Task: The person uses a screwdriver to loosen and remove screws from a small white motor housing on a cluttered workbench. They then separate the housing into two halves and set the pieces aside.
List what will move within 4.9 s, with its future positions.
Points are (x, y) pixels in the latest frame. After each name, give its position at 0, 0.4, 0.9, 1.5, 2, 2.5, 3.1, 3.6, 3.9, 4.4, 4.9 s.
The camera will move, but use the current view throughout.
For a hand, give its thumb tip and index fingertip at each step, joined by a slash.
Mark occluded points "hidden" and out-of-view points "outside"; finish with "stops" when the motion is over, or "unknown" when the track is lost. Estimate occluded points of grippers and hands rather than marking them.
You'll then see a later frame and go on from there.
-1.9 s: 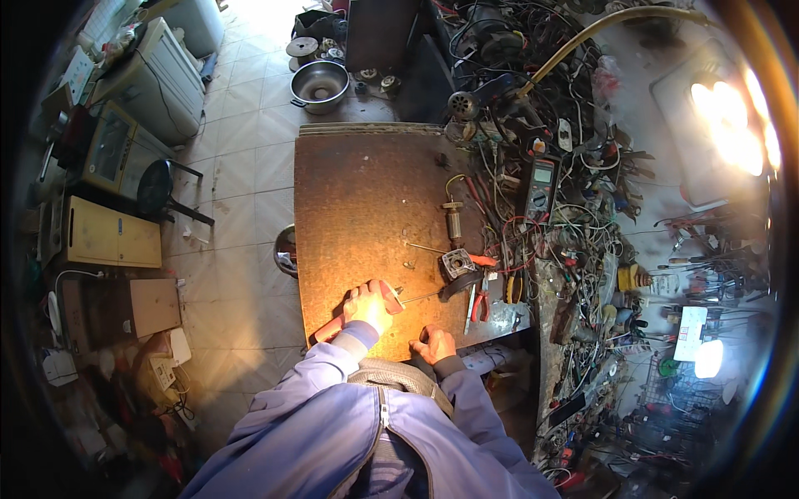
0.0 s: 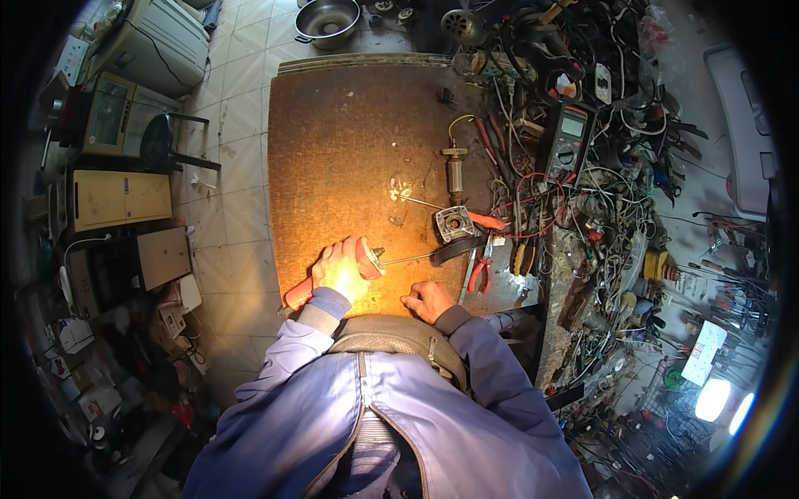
metal gear housing with black guard: (456, 228) (456, 228) (455, 232) (453, 248) (448, 239) (443, 230) stops
right hand: (403, 300)/(414, 304) (428, 286)/(450, 270) (440, 255)/(476, 232) (438, 273)/(475, 245) (437, 264)/(472, 236) (433, 254)/(466, 221) (433, 289)/(455, 269) (414, 308)/(427, 292) (412, 295)/(423, 284) (466, 196)/(474, 197) (487, 245)/(493, 247)

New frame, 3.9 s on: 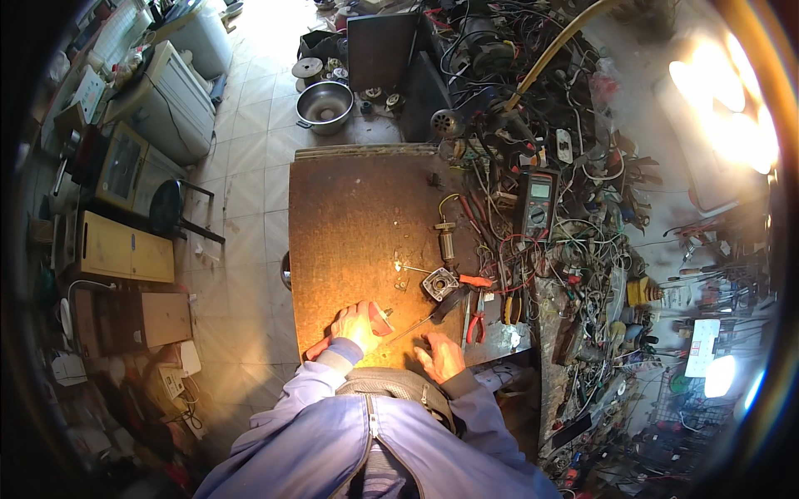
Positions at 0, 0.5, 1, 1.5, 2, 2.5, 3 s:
red angle grinder body: (352, 332) (350, 337) (351, 332) (349, 330) (354, 332) (371, 336) (380, 329)
left hand: (384, 333)/(366, 307) (387, 336)/(366, 308) (381, 335)/(364, 305) (378, 335)/(365, 302) (379, 340)/(365, 302) (336, 357)/(330, 322) (232, 363)/(227, 349)
right hand: (418, 348)/(426, 338) (457, 260)/(463, 260) (478, 300)/(484, 302) (461, 320)/(468, 321) (399, 366)/(408, 362) (365, 351)/(394, 343) (364, 323)/(383, 328)

